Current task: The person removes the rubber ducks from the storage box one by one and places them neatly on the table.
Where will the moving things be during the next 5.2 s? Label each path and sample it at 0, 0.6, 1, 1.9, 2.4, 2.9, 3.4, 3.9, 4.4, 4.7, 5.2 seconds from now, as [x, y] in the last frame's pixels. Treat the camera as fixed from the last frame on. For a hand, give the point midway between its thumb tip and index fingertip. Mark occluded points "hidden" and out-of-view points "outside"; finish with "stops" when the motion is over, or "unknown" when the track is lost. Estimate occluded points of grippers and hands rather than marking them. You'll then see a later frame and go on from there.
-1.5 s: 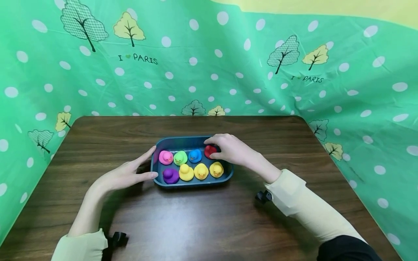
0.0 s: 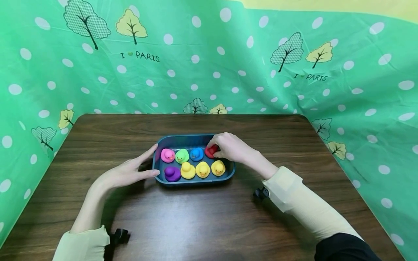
red rubber duck: [212, 151] [213, 148] [217, 141] [238, 136] [241, 139] [240, 144] stops
right hand: [216, 153] [216, 149] [221, 143] [243, 136] [246, 139] [246, 143] [246, 146] [246, 139] [243, 134] [241, 134] [232, 141]

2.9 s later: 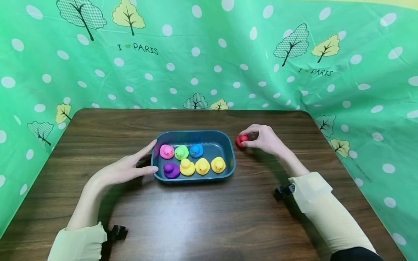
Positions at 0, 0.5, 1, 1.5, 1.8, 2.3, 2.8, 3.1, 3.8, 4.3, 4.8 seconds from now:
right hand: [247, 140] [247, 143] [248, 136] [244, 131] [242, 131] [233, 138] [226, 149] [223, 155] [222, 167] [222, 168] [223, 164]

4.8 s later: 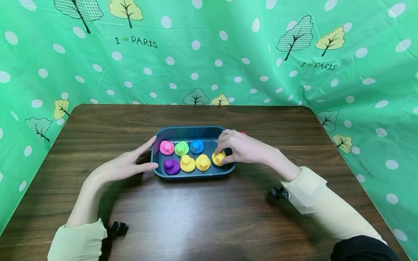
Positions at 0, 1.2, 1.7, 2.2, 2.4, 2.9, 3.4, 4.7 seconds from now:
yellow rubber duck: [219, 158] [238, 136] [251, 135] [258, 136] [259, 136] [257, 138] stops
right hand: [224, 161] [246, 140] [260, 137] [266, 136] [266, 137] [265, 138] [264, 140] [257, 127]

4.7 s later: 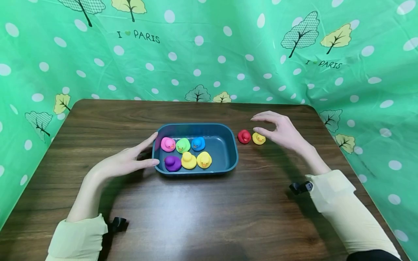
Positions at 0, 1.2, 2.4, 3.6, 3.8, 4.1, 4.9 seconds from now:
yellow rubber duck: [204, 160] [204, 160] [204, 160] [205, 160] [205, 160] [206, 158] [217, 150]
right hand: [260, 125] [228, 137] [208, 159] [208, 164] [209, 163] [211, 161] [223, 153]

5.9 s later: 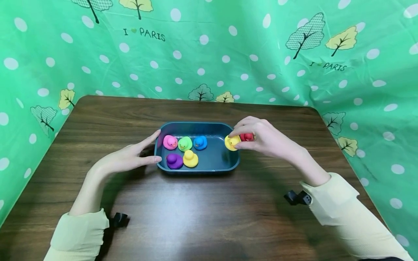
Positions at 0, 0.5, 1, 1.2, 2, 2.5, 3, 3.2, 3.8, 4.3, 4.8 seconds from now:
yellow rubber duck: [233, 143] [248, 139] [263, 139] [270, 139] [276, 141] [276, 142] [274, 143] stops
right hand: [240, 145] [257, 140] [271, 139] [276, 139] [284, 140] [285, 141] [283, 142] [283, 142] [285, 138] [282, 129] [268, 124]

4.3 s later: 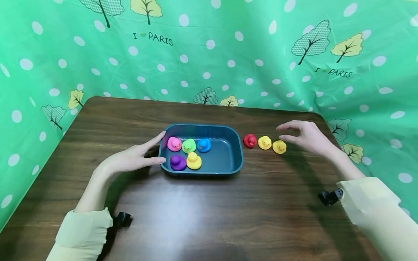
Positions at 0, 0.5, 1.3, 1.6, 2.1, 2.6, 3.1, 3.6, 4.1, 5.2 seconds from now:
right hand: [286, 133] [272, 128] [244, 129] [235, 130] [222, 133] [214, 138] [208, 142] [207, 144] [206, 146] [214, 144]

